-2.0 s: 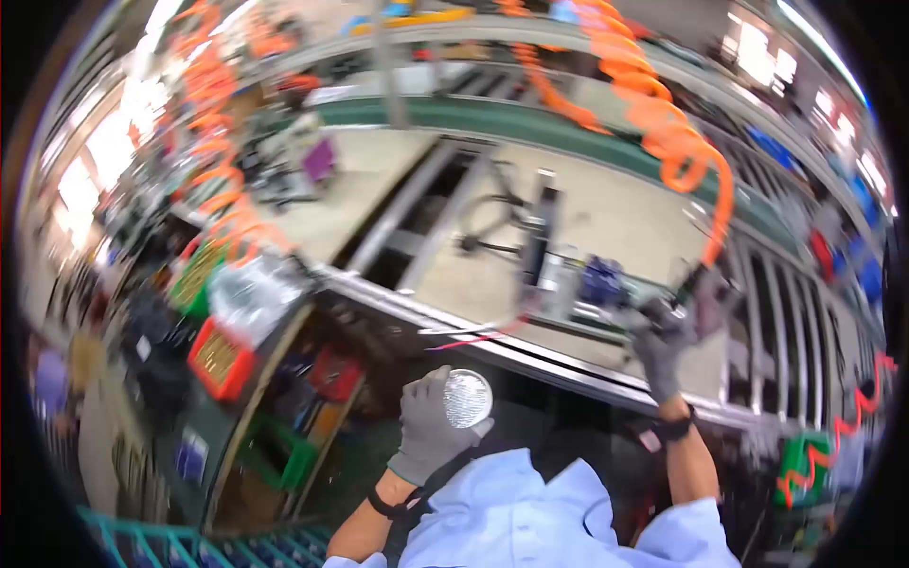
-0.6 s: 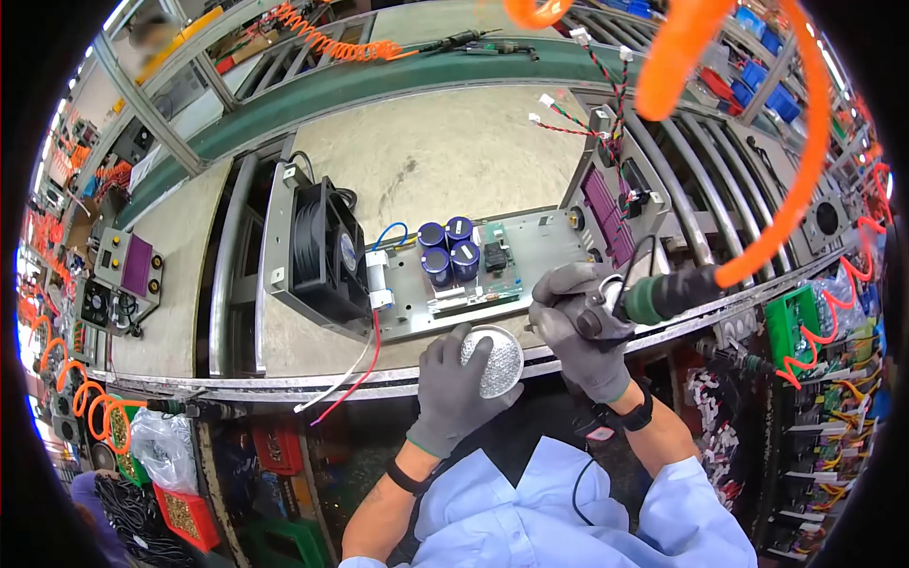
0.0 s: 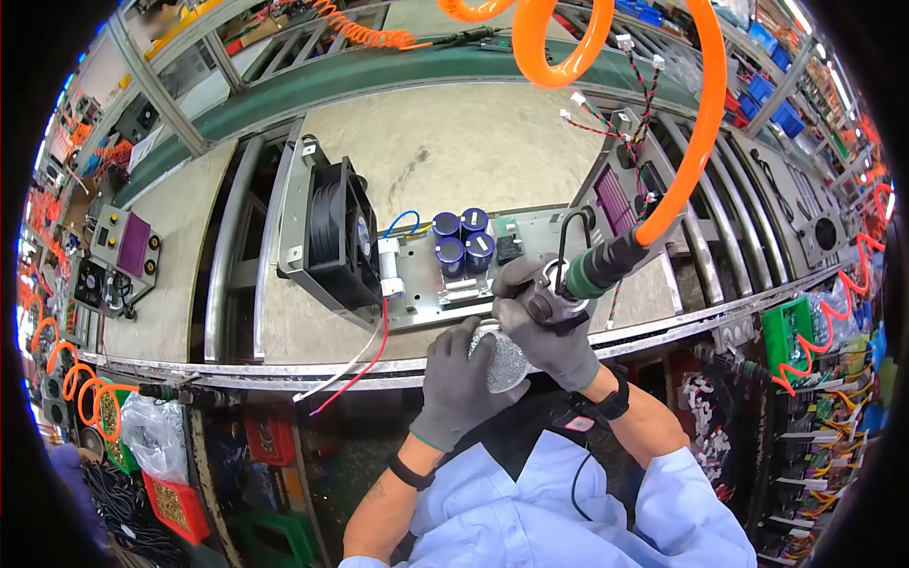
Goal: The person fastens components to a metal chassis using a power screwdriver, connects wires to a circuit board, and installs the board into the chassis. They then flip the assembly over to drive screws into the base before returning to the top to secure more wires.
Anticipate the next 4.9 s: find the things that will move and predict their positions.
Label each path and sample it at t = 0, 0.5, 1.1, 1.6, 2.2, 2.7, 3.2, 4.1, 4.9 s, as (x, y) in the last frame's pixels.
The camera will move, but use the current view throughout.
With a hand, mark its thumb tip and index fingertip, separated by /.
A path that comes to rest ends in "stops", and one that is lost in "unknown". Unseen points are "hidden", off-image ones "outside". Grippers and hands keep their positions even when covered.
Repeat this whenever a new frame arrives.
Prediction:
pneumatic screwdriver with orange coiled hose: (554, 295) (595, 270) (598, 213) (610, 271) (563, 290) (515, 253) (453, 215) (559, 284) (556, 124)
right hand: (502, 307)/(503, 289) (533, 282)/(538, 265) (543, 224)/(550, 218) (533, 281)/(540, 261) (503, 305)/(504, 287) (443, 273)/(447, 258) (402, 248)/(406, 235) (503, 296)/(510, 288) (514, 134)/(523, 127)

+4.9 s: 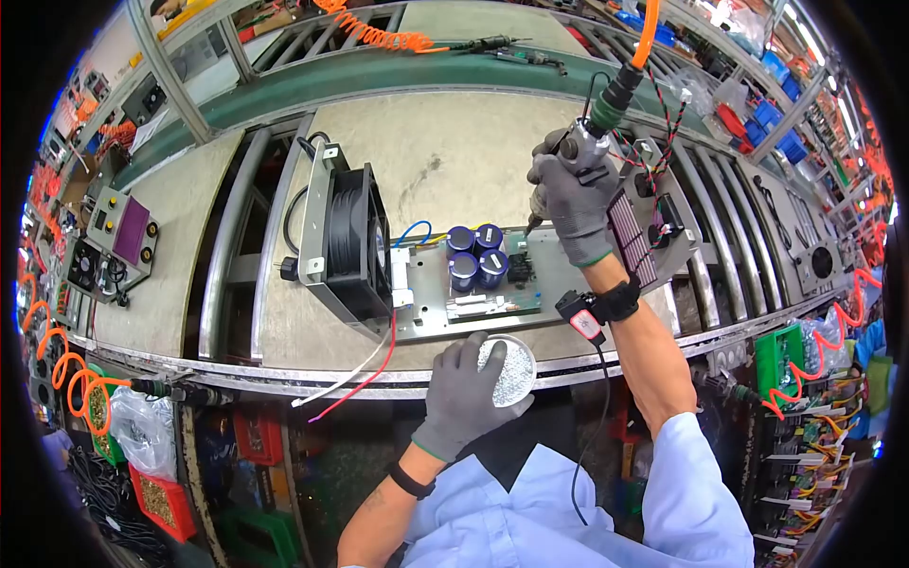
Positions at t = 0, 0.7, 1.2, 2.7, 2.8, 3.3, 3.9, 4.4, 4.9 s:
small round dish of screws: (506, 371) (509, 369) (508, 374) (499, 374) (499, 374) (502, 374) (496, 369) (494, 349) (494, 360)
pneumatic screwdriver with orange coiled hose: (582, 149) (580, 141) (604, 294) (458, 128) (452, 130) (452, 138) outside outside outside
right hand: (540, 156)/(550, 149) (538, 153)/(547, 148) (534, 301)/(548, 295) (416, 152)/(421, 145) (414, 158)/(419, 152) (412, 163)/(421, 155) outside outside (422, 55)/(438, 56)

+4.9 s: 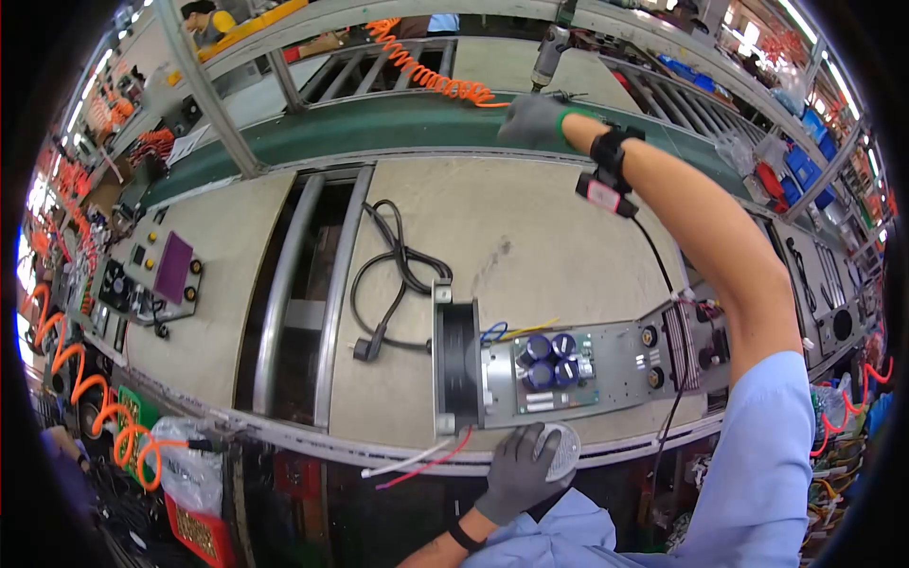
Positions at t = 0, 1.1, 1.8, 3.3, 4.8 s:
small round dish of screws: (557, 452) hidden outside stops
black lead wire: hidden hidden (522, 382) (544, 405) (540, 404)
left hand: (569, 468)/(558, 434) (234, 567)/outside (523, 457)/(524, 446) (555, 434)/(562, 436) (551, 417)/(553, 425)
right hand: (504, 135)/(517, 136) (529, 304)/(525, 299) (540, 398)/(544, 393) (582, 414)/(587, 416) (554, 448)/(563, 464)

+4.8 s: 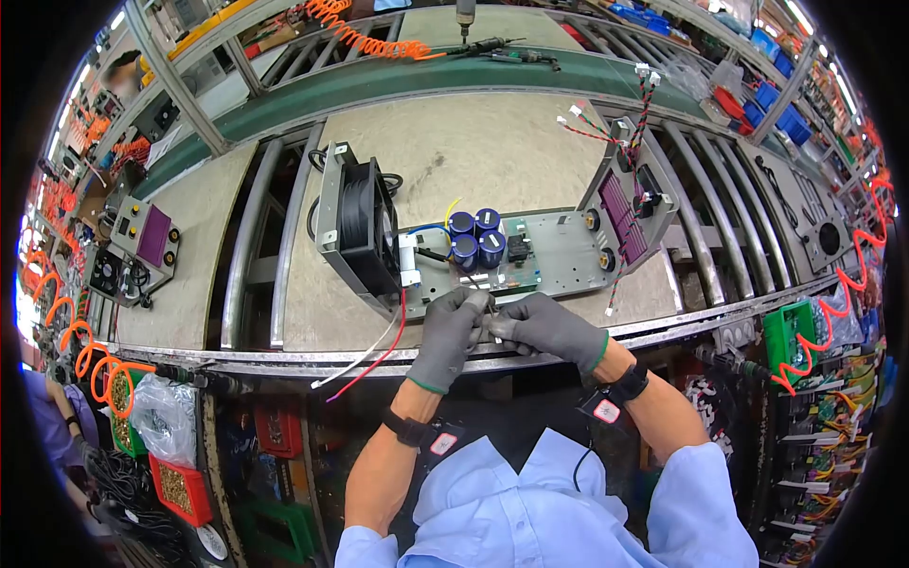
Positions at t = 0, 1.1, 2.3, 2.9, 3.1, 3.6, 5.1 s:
black lead wire: (466, 277) (440, 270) (437, 266) (432, 263) (431, 260) (445, 268) hidden
white lead wire: (364, 356) (364, 356) (364, 356) (364, 356) (364, 356) (375, 346) (453, 229)
left hand: (482, 293)/(488, 305) (456, 292)/(460, 274) (462, 288)/(461, 273) (462, 293)/(463, 275) (463, 295)/(464, 276) (370, 351)/(368, 336) (479, 285)/(474, 281)
right hand: (487, 324)/(505, 348) (517, 280)/(518, 274) (500, 285)/(493, 275) (496, 285)/(495, 277) (494, 288)/(494, 282) (491, 286)/(496, 279) (503, 267)/(512, 270)

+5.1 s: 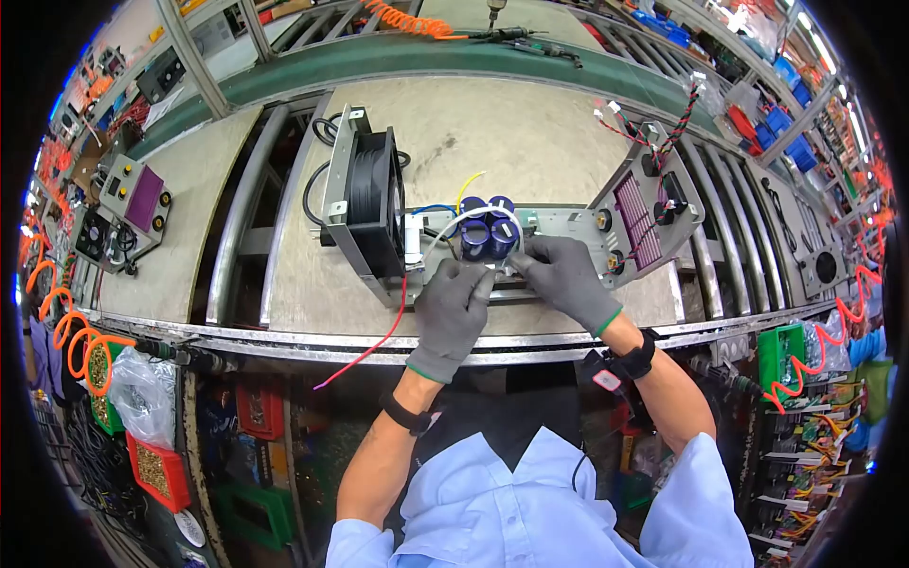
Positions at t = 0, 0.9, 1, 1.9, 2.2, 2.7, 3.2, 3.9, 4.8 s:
red lead wire: (376, 345) (376, 345) (376, 345) (427, 332) (482, 302) (487, 246) (480, 248) (447, 269) (497, 243)
left hand: (490, 276)/(485, 272) (487, 280)/(481, 271) (487, 280)/(481, 271) (431, 371)/(421, 368) (499, 313)/(497, 322) (485, 283)/(485, 261) (482, 284)/(483, 262) (482, 291)/(479, 265) (493, 268)/(459, 225)
right hand: (516, 260)/(524, 264) (508, 260)/(525, 269) (509, 263)/(528, 270) (500, 341)/(521, 332) (515, 385)/(534, 388) (547, 240)/(550, 242) (543, 240)/(548, 243) (443, 221)/(445, 192) (468, 203)/(477, 199)

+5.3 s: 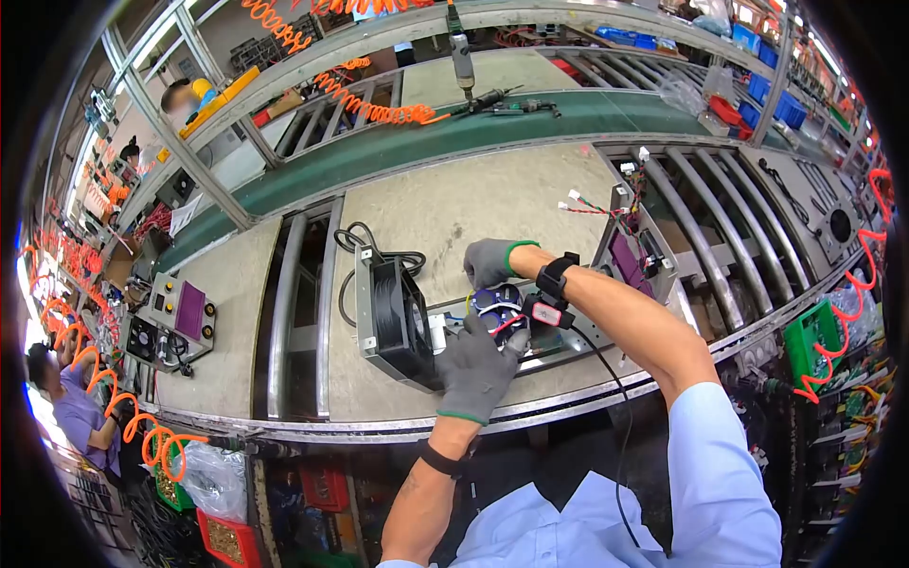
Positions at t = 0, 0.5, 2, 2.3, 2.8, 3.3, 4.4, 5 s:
wire harness with white connectors: hidden hidden hidden hidden hidden hidden (733, 457) (792, 437)
left hand: (524, 337)/(479, 329) (515, 337)/(477, 308) (564, 403)/(564, 386) (553, 402)/(553, 386) (606, 420)/(615, 407) (606, 416)/(616, 405) (603, 415)/(609, 405) (602, 417)/(607, 407)
right hand: (483, 285)/(480, 280) (530, 346)/(527, 332) (727, 466)/(735, 461) (724, 487)/(734, 491) (749, 445)/(748, 445) (741, 435)/(747, 439) (724, 458)/(723, 457) (789, 439)/(793, 437)

